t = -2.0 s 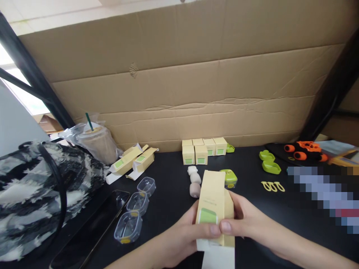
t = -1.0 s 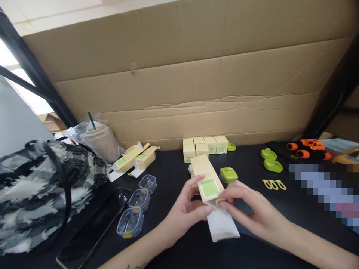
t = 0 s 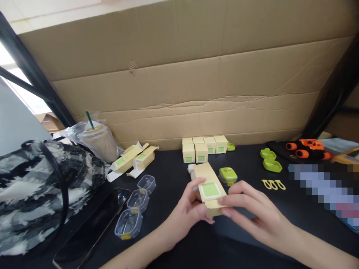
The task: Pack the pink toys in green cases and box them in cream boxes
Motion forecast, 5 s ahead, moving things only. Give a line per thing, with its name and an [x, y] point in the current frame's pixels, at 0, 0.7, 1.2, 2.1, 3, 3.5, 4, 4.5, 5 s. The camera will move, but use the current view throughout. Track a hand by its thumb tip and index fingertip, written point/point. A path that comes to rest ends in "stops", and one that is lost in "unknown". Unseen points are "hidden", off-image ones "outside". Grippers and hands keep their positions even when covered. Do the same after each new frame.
cream carton with green label: [209, 190] [209, 193] [217, 219] [220, 218] [222, 219] [223, 224] [223, 226] [222, 222] [220, 219]
assembled green-lidded case: [228, 176] [228, 176] [228, 176] [228, 176] [225, 174] [220, 203] [217, 214] [220, 214] hidden
left hand: [207, 208]/[205, 181] [212, 219]/[197, 176] [217, 233]/[204, 198] [219, 240]/[203, 210] [222, 237]/[200, 205] [223, 239]/[200, 204] [223, 240]/[204, 203] [225, 247]/[209, 204] [207, 239]/[218, 212]
right hand: [226, 209]/[219, 205] [225, 216]/[225, 221] [229, 217]/[218, 196] [236, 240]/[231, 216] [227, 165]/[228, 168] [225, 191]/[226, 195] [220, 208]/[222, 215] [233, 218]/[229, 207] [243, 237]/[218, 217]

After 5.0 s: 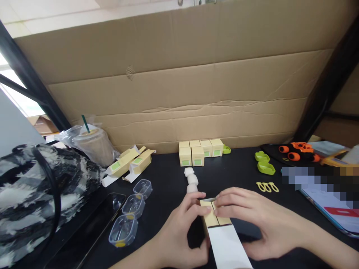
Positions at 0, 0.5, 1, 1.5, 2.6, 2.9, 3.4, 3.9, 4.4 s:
cream carton with green label: [217, 223] [217, 218] [215, 217] [215, 216] [220, 166] [212, 156] stops
green case lid: [227, 150] [227, 150] [227, 150] [227, 150] [227, 150] [227, 150] [227, 150] [227, 149] [218, 200]
left hand: [203, 243]/[214, 215] [209, 231]/[206, 206] [211, 232]/[204, 200] [210, 236]/[211, 202] [212, 245]/[204, 202] [208, 241]/[208, 206] [205, 239]/[210, 208] [208, 243]/[211, 209] [210, 225]/[203, 197]
right hand: [238, 241]/[214, 220] [222, 205]/[211, 198] [218, 197]/[208, 198] [215, 197]/[209, 203] [223, 165]/[218, 158] [211, 156]/[209, 150] [209, 154]/[208, 148] [225, 152]/[224, 147] [228, 208]/[226, 201]

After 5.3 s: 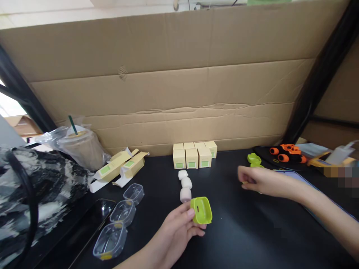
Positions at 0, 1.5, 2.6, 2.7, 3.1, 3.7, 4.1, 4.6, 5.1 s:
green case lid: [201, 211] [205, 213] [206, 219] [206, 218] [208, 226] [207, 237] [211, 238] [213, 246] [214, 246]
yellow loop strap: hidden [210, 211] hidden hidden hidden [208, 231] [207, 236] [209, 240] [210, 241]
left hand: [197, 208]/[205, 203] [205, 222]/[203, 202] [204, 218]/[210, 219] [206, 220]/[210, 221] [213, 227]/[204, 233] [210, 242]/[203, 235] [208, 238]/[203, 234] [215, 237]/[201, 240] [212, 234]/[201, 240]
right hand: [241, 185]/[240, 185] [207, 211]/[207, 218] [208, 215]/[208, 228] [208, 215]/[207, 229] [210, 223]/[210, 233] [210, 262]/[198, 225] [213, 263]/[204, 227] [215, 264]/[206, 235] [215, 262]/[207, 229]

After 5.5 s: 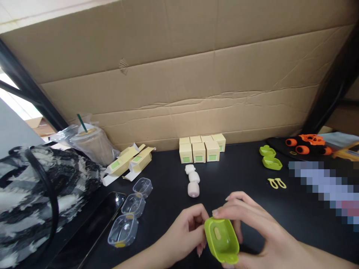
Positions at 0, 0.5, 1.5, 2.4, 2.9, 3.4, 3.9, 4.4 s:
green case lid: [222, 240] [221, 221] [218, 232] [211, 220] [209, 216] [214, 219] [214, 223] [213, 226]
yellow loop strap: [218, 234] [219, 220] [216, 230] hidden hidden hidden hidden hidden
pale pink toy: [194, 190] [194, 190] [192, 192] [212, 217] [210, 212] [215, 213] [215, 219] [216, 224]
left hand: [222, 225]/[207, 229] [209, 214]/[217, 212] [212, 224]/[224, 223] [202, 203]/[214, 208] [204, 203]/[214, 209] [210, 208]/[216, 210] [210, 213]/[221, 220] [210, 222]/[222, 225]
right hand: [223, 255]/[217, 219] [227, 241]/[215, 203] [201, 195]/[184, 195] [216, 225]/[200, 207] [218, 221]/[198, 200] [215, 223]/[203, 207] [216, 226]/[205, 219] [217, 233]/[210, 230]

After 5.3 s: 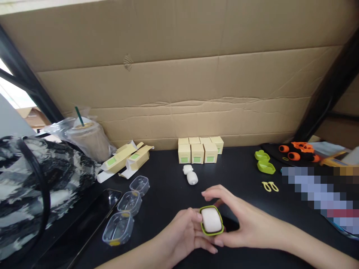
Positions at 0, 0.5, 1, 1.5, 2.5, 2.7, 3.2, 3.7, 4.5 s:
green case lid: [211, 223] [223, 196] [223, 191] [227, 184] [212, 205] [212, 207] [210, 213] stops
yellow loop strap: hidden hidden hidden hidden [219, 198] [215, 199] [210, 207] stops
pale pink toy: [211, 220] [222, 189] [220, 185] [220, 180] [205, 213] hidden hidden hidden hidden
clear case base with yellow clasp: [139, 186] [139, 186] [144, 184] [193, 203] [207, 221] [208, 221] [206, 223] [206, 224] [209, 223]
left hand: [205, 217]/[218, 218] [181, 188]/[185, 187] [146, 176]/[147, 176] [188, 192]/[191, 195] [210, 239]/[205, 209] [211, 239]/[207, 210] [211, 239]/[207, 204] [212, 239]/[208, 210] [205, 243]/[202, 195]
right hand: [220, 240]/[203, 202] [222, 209]/[224, 189] [221, 199]/[224, 183] [219, 194]/[227, 179] [213, 217]/[209, 191] [212, 220]/[209, 202] [211, 226]/[205, 208] [211, 228]/[204, 211] [218, 224]/[211, 214]

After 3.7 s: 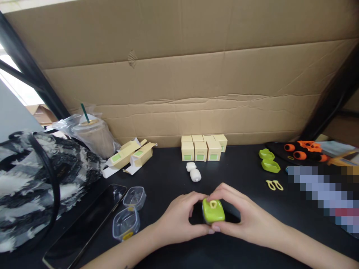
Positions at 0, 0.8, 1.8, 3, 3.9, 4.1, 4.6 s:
green case lid: [213, 211] [214, 210] [217, 194] hidden [226, 184] stops
yellow loop strap: [213, 204] [213, 204] [216, 189] hidden hidden [226, 182] [226, 182]
clear case base with yellow clasp: [210, 220] [213, 219] [218, 205] hidden hidden hidden hidden
cream carton with green label: [122, 156] [122, 156] [122, 155] [216, 193] [209, 191] [209, 195] [206, 192]
left hand: [216, 235]/[211, 206] [208, 238]/[206, 191] [131, 153]/[129, 147] [208, 207]/[193, 171] [207, 216]/[204, 186] [208, 222]/[206, 194] [206, 213]/[201, 188]
right hand: [215, 223]/[208, 207] [222, 220]/[214, 210] [221, 204]/[216, 197] [217, 210]/[217, 174] [225, 214]/[214, 205] [225, 216]/[213, 214] [219, 226]/[208, 201]

